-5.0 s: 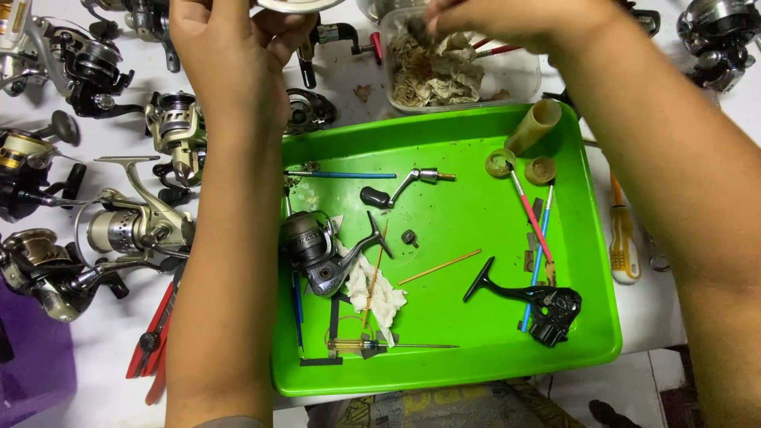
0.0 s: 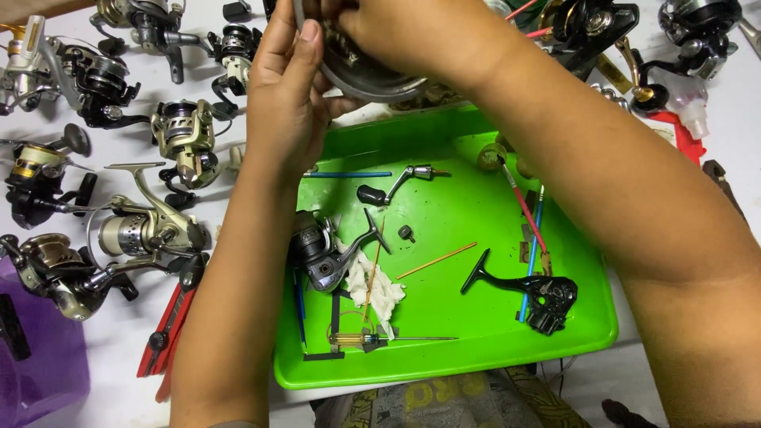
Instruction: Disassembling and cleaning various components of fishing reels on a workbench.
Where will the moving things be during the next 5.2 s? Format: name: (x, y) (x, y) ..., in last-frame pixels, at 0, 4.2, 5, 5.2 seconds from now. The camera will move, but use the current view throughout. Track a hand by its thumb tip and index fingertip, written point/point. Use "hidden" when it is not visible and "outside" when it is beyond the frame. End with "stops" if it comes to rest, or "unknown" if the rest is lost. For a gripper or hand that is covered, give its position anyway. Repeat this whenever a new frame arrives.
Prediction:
stainless steel bowl: (366, 62) (324, 65) (332, 56) (324, 58)
left hand: (317, 28)/outside (321, 60)/outside (253, 18)/outside (251, 16)/outside
right hand: (342, 25)/(334, 35) (405, 62)/(380, 58) (336, 71)/(325, 68) (341, 60)/(337, 55)

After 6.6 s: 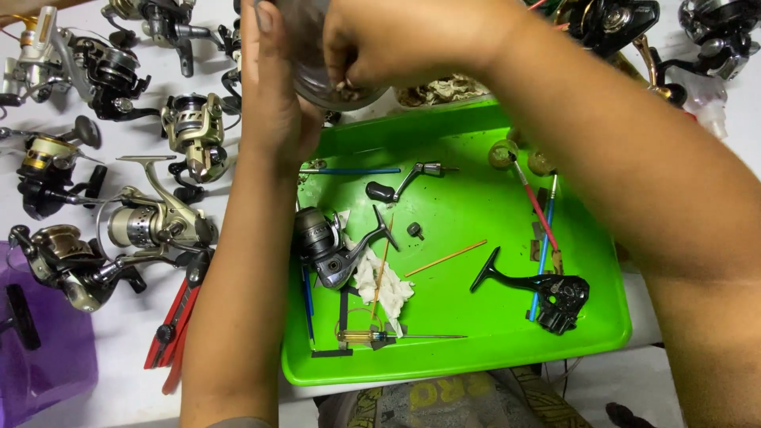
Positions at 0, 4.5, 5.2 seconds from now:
stainless steel bowl: (319, 53) (372, 32) (351, 6)
small dirty tissue wad: (348, 89) hidden (336, 77)
left hand: (262, 13)/outside outside outside

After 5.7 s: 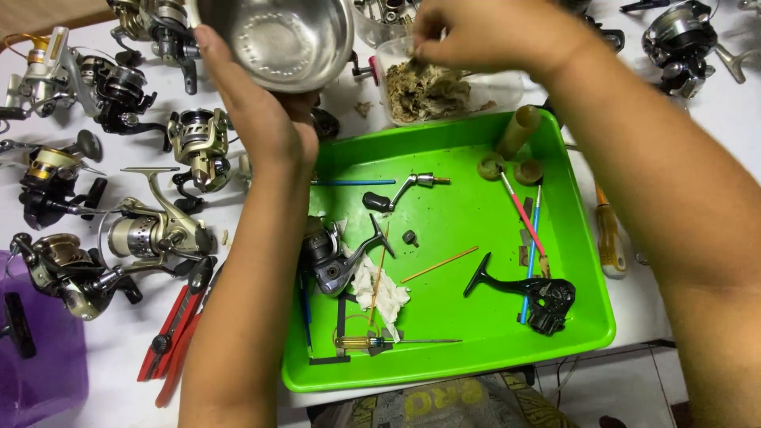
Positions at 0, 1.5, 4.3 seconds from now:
stainless steel bowl: (281, 32) (433, 54) (458, 79)
large crumpled stained tissue: hidden (517, 34) (584, 55)
thick pink-red paintbrush: (523, 59) (523, 59) (518, 30)
left hand: (204, 44)/(222, 21) (372, 15)/(369, 51) (385, 38)/(374, 50)

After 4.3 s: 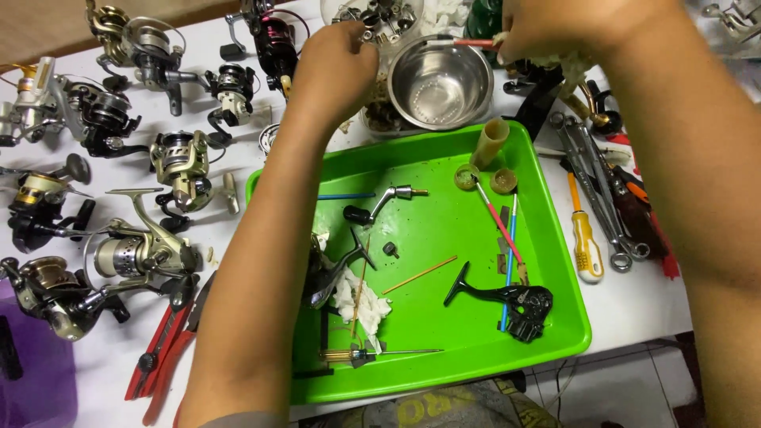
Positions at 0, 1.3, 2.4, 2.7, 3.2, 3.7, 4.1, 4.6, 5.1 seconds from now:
large crumpled stained tissue: (554, 62) hidden (376, 65) (376, 65) (369, 78) (365, 76) (376, 80) stops
thin orange-red paintbrush: (473, 43) (487, 63) stops
thick pink-red paintbrush: (479, 43) hidden (478, 85) stops
left hand: (361, 53)/(352, 65) (258, 204)/(263, 173) (271, 226)/(277, 209) (267, 225)/(275, 209) (266, 224)/(274, 210) (265, 221)/(275, 208) (279, 228)/(286, 211) (297, 234)/(306, 214) (294, 229)/(300, 211)

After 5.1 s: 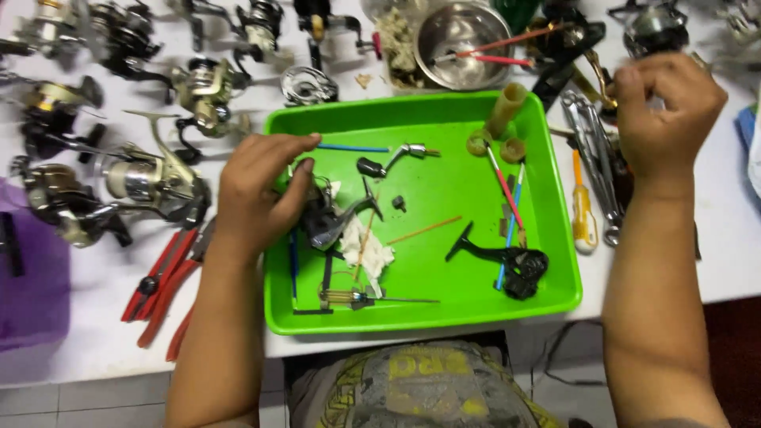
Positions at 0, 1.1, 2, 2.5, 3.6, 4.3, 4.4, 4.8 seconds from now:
left hand: (309, 160)/(316, 143) (306, 145)/(313, 132) (284, 167)/(301, 161) (285, 171)/(303, 169) (307, 167)/(313, 141) (285, 112)/(329, 114) (315, 107)/(331, 73) (317, 114)/(318, 83)
right hand: (625, 61)/(618, 91) (558, 100)/(560, 93) (549, 102)/(558, 82) (538, 112)/(555, 79) (534, 108)/(547, 74) (546, 100)/(553, 123) (511, 130)/(523, 145) (516, 127)/(515, 116)

